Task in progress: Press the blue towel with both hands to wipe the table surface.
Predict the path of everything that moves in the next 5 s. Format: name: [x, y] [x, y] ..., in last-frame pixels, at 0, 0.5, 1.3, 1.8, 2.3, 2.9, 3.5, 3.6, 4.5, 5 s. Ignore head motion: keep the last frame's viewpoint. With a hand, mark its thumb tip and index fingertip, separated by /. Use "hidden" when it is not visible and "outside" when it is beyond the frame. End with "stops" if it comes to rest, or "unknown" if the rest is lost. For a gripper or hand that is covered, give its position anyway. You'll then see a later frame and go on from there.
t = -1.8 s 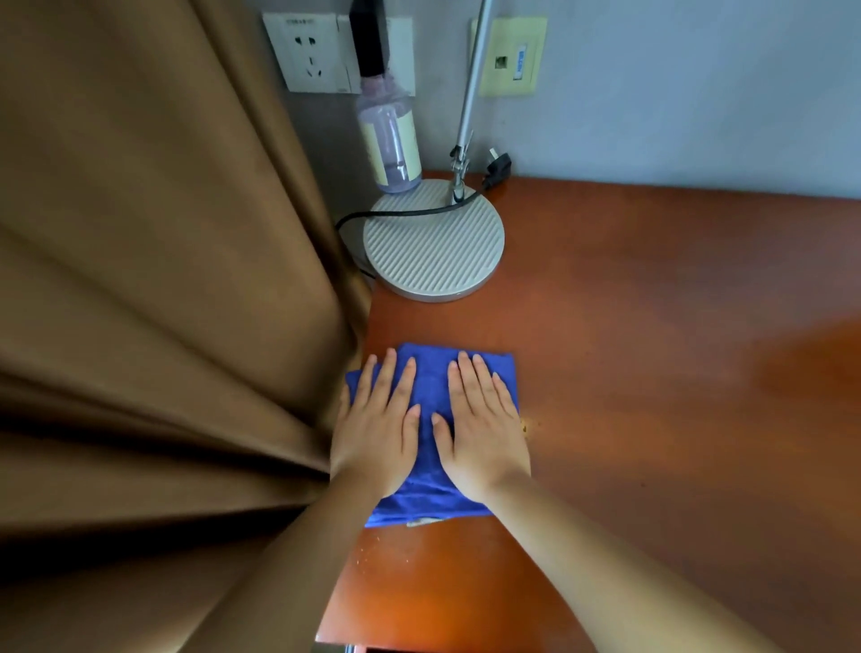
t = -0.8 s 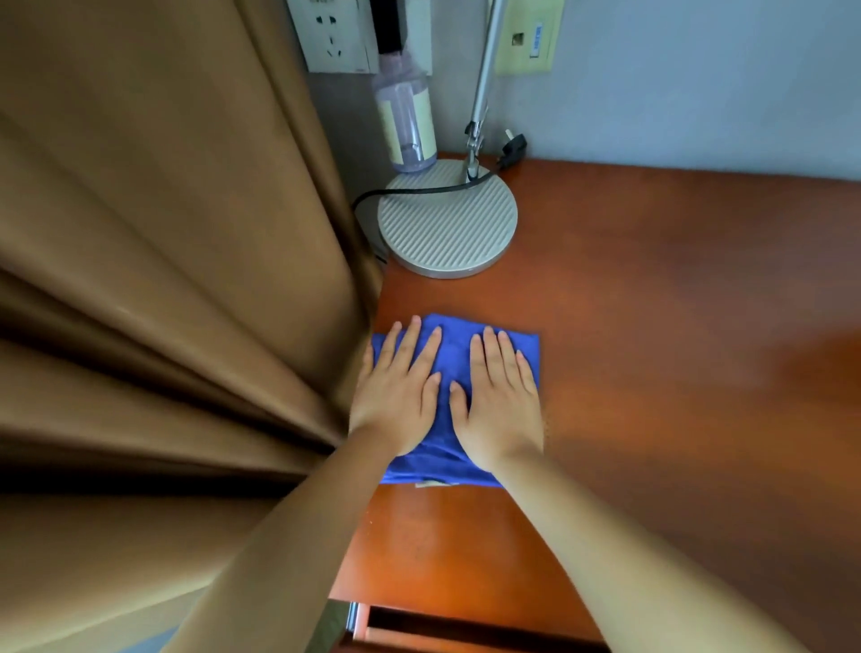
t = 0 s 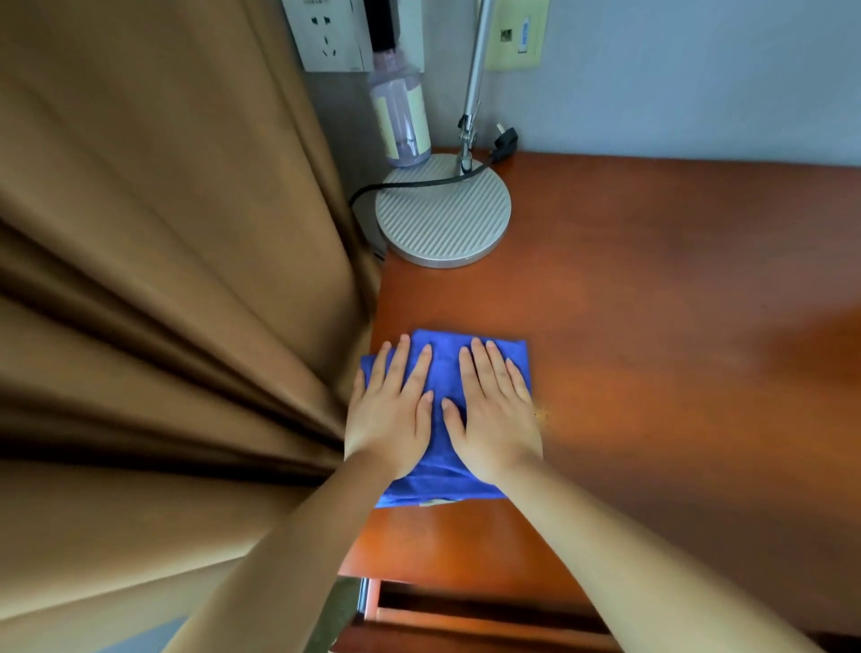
blue towel: [443, 419] [439, 359] [439, 389] [431, 469] [432, 422] [432, 508] [434, 431] [431, 451] [439, 382] [448, 496]
left hand: [426, 389]/[422, 341] [425, 332]/[419, 292] [424, 360]/[422, 318] [417, 454]/[411, 390] [417, 391]/[419, 348] [418, 490]/[418, 420] [422, 405]/[420, 358] [419, 430]/[418, 378] [427, 355]/[427, 313] [433, 482]/[429, 441]
right hand: [448, 396]/[471, 356] [444, 340]/[464, 295] [444, 373]/[464, 322] [433, 453]/[453, 395] [433, 416]/[458, 363] [437, 495]/[466, 447] [435, 421]/[462, 371] [436, 445]/[466, 402] [440, 368]/[466, 319] [455, 492]/[483, 445]

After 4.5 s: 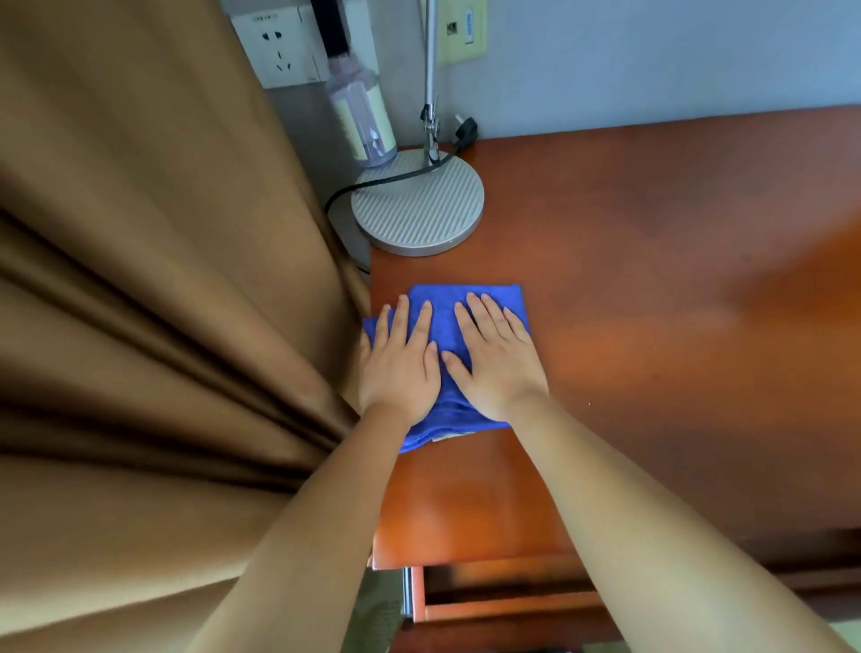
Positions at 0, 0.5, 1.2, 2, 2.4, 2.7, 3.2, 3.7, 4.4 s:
blue towel: [445, 364] [475, 474] [524, 369] [585, 393] [590, 378] [610, 452] [595, 385] [567, 248] [563, 230]
left hand: [429, 339]/[421, 298] [459, 461]/[445, 425] [513, 347]/[502, 307] [581, 372]/[564, 327] [578, 358]/[570, 316] [599, 435]/[576, 397] [592, 366]/[564, 325] [555, 230]/[545, 196] [555, 210]/[546, 179]
right hand: [445, 346]/[461, 298] [483, 466]/[500, 418] [532, 352]/[541, 303] [595, 382]/[604, 335] [606, 369]/[611, 320] [623, 448]/[628, 398] [605, 375]/[602, 334] [574, 232]/[577, 197] [571, 215]/[577, 183]

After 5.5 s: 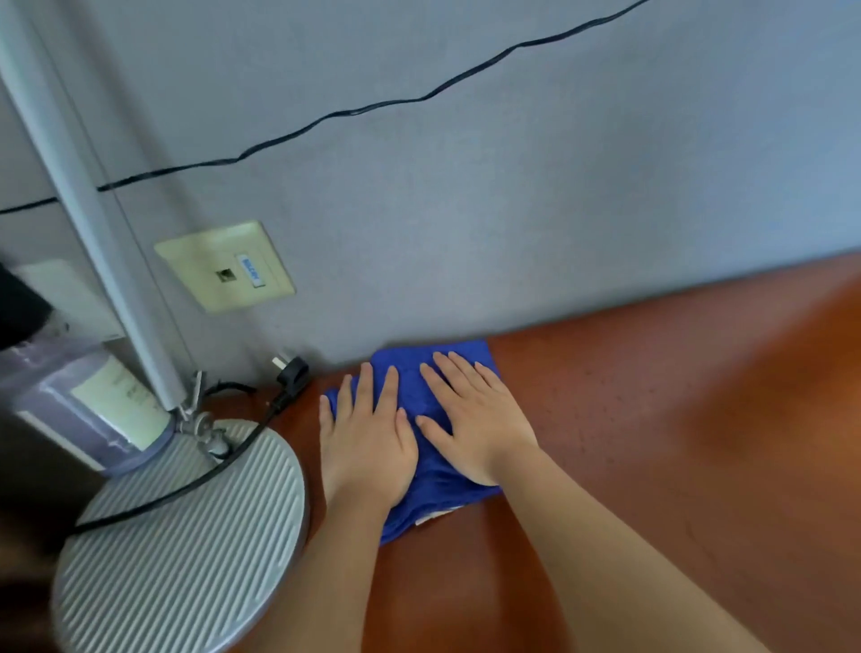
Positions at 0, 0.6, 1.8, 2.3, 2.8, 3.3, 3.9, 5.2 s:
blue towel: [414, 435] [429, 506] [402, 404] [458, 549] outside [525, 607] [472, 402] outside
left hand: [398, 401]/[384, 356] [413, 478]/[395, 411] [382, 376]/[372, 338] [432, 510]/[415, 450] outside [499, 566]/[472, 493] [453, 377]/[439, 338] outside
right hand: [422, 414]/[423, 355] [437, 493]/[437, 414] [406, 384]/[412, 336] [472, 544]/[465, 451] outside [545, 595]/[520, 486] [475, 385]/[478, 336] outside

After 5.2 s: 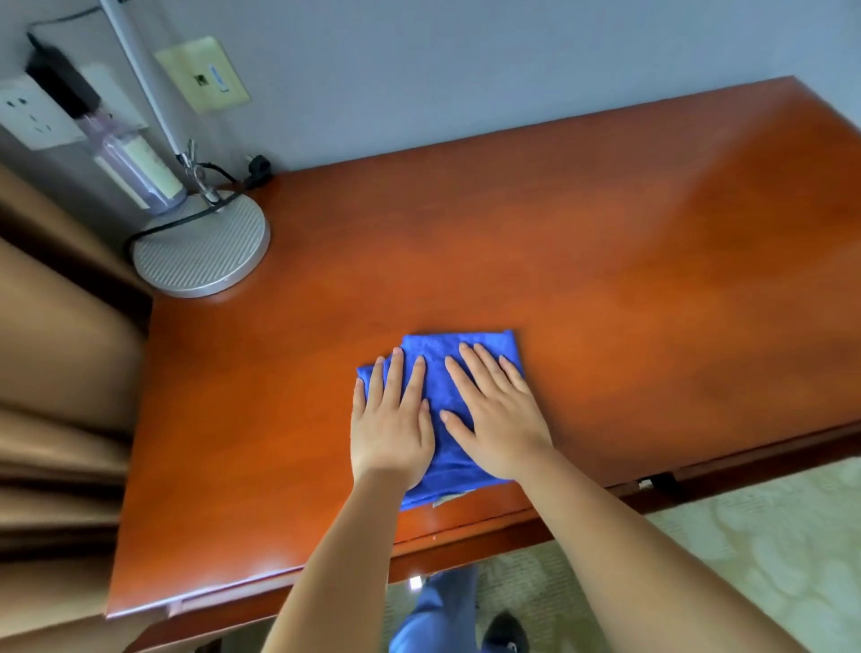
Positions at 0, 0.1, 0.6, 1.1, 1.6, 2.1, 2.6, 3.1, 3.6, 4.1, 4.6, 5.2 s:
blue towel: [440, 417] [437, 395] [466, 391] [493, 400] [486, 303] [516, 363] [567, 397] [511, 266] [516, 265] [600, 394] [550, 304] [473, 179]
left hand: [422, 400]/[416, 357] [421, 379]/[414, 337] [452, 377]/[440, 337] [480, 385]/[466, 346] [470, 290]/[459, 258] [505, 351]/[479, 316] [559, 386]/[528, 345] [496, 255]/[483, 226] [503, 252]/[491, 223] [595, 382]/[558, 344] [542, 286]/[517, 258] [458, 164]/[450, 140]
right hand: [444, 409]/[455, 366] [443, 386]/[452, 345] [476, 385]/[474, 331] [500, 395]/[503, 351] [495, 291]/[492, 257] [527, 356]/[513, 312] [576, 392]/[563, 348] [521, 255]/[513, 227] [525, 257]/[523, 224] [611, 390]/[592, 342] [558, 294]/[545, 261] [477, 168]/[475, 137]

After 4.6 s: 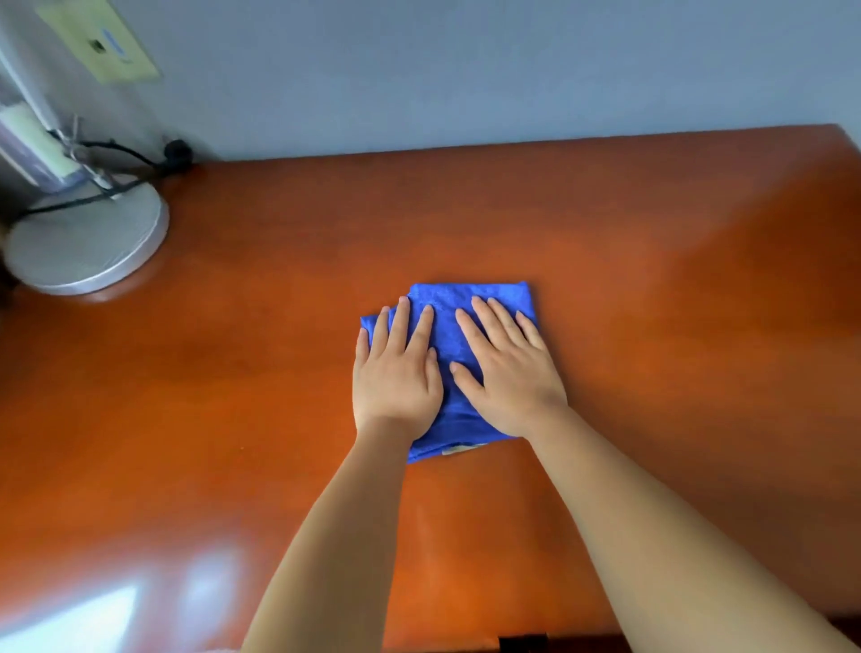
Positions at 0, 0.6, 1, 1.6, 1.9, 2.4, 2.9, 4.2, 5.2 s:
blue towel: [448, 368] [416, 196] [417, 185] [444, 359] [488, 488] [491, 422] [477, 235] [501, 395] [544, 371]
left hand: [430, 348]/[425, 303] [399, 176]/[397, 146] [402, 165]/[400, 136] [428, 340]/[421, 299] [468, 478]/[458, 438] [479, 406]/[473, 347] [463, 215]/[461, 182] [491, 381]/[477, 327] [527, 355]/[518, 311]
right hand: [455, 359]/[461, 311] [421, 184]/[427, 147] [421, 175]/[430, 140] [452, 352]/[456, 300] [498, 485]/[512, 432] [499, 413]/[509, 365] [486, 218]/[492, 185] [513, 389]/[511, 332] [563, 367]/[559, 317]

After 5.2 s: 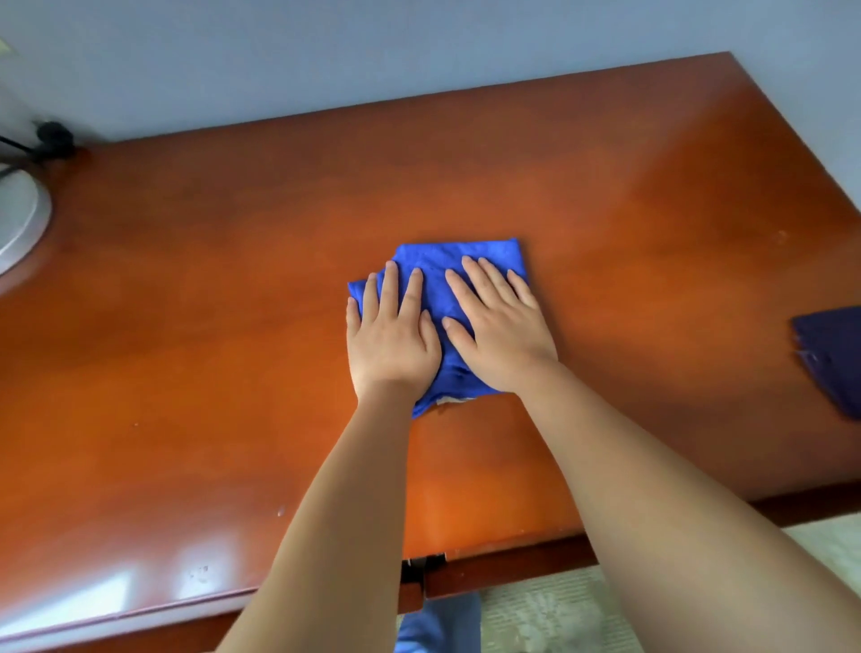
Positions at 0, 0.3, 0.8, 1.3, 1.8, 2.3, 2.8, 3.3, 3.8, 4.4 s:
blue towel: [440, 324] [467, 403] [500, 461] [481, 319] [497, 312] [549, 438] [505, 302] [449, 148] [442, 122] [475, 206]
left hand: [420, 310]/[411, 268] [452, 391]/[440, 334] [489, 457]/[470, 389] [467, 309]/[449, 265] [481, 297]/[467, 258] [535, 425]/[511, 376] [492, 283]/[472, 247] [432, 133]/[423, 102] [428, 104]/[420, 77] [457, 191]/[444, 157]
right hand: [449, 317]/[453, 270] [481, 399]/[486, 339] [512, 457]/[515, 396] [491, 311]/[489, 268] [508, 306]/[510, 262] [562, 433]/[557, 377] [515, 291]/[509, 252] [456, 136]/[456, 102] [450, 110]/[452, 79] [485, 194]/[480, 168]

